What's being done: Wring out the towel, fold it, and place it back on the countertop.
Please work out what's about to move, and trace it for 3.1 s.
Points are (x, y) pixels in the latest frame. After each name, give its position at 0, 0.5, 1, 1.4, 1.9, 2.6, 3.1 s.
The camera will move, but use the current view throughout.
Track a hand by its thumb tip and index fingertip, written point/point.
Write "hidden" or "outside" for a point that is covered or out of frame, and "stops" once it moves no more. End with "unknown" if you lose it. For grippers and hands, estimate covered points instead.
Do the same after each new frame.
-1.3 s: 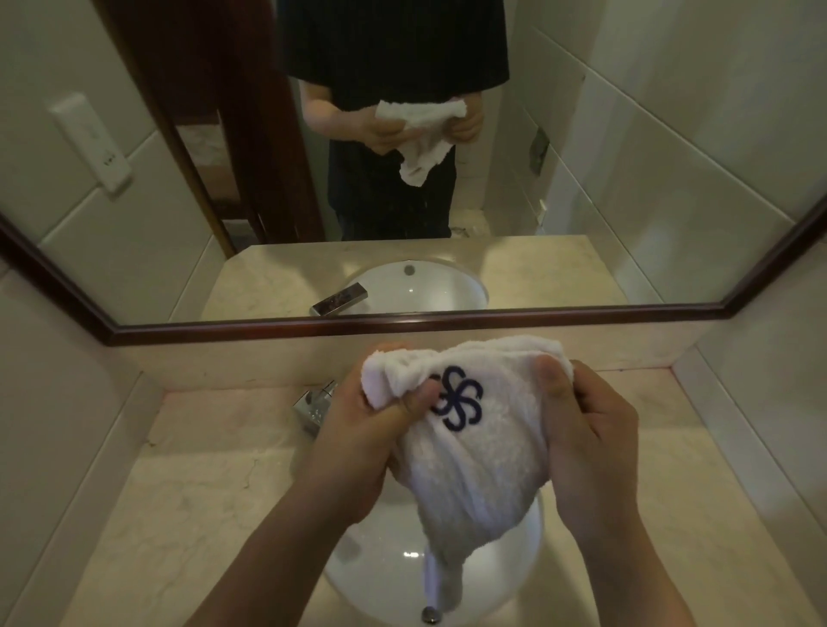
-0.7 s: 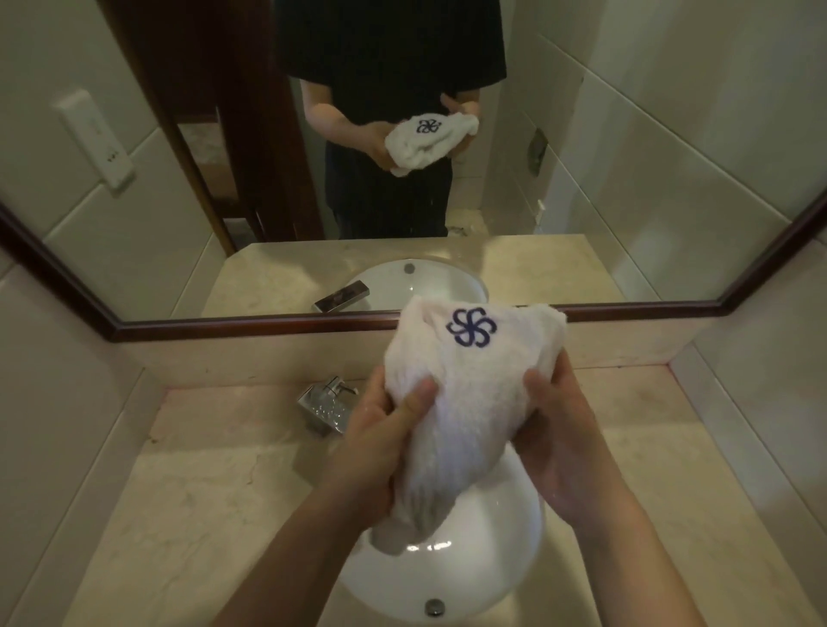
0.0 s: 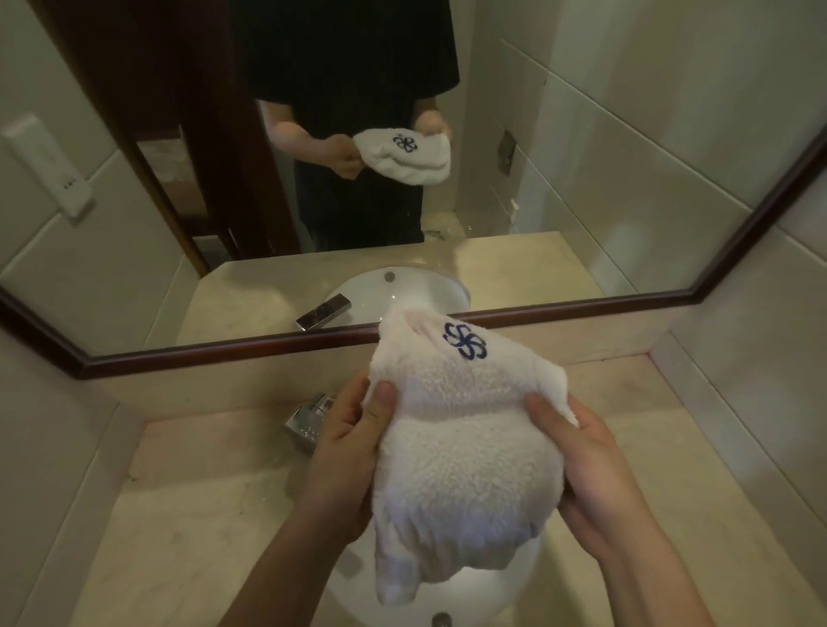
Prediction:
white towel with blue flower logo: (465, 446) (525, 480) (652, 497) (696, 510) (677, 519) (677, 526) (672, 520)
left hand: (390, 385)/(412, 370) (503, 470)/(486, 417) (617, 480)/(611, 437) (676, 524)/(645, 469) (670, 483)/(654, 455) (686, 554)/(636, 504) (662, 516)/(630, 481)
right hand: (526, 398)/(506, 381) (587, 440)/(575, 422) (690, 463)/(684, 455) (720, 489)/(719, 477) (696, 521)/(692, 499) (664, 458)/(653, 434) (688, 516)/(683, 485)

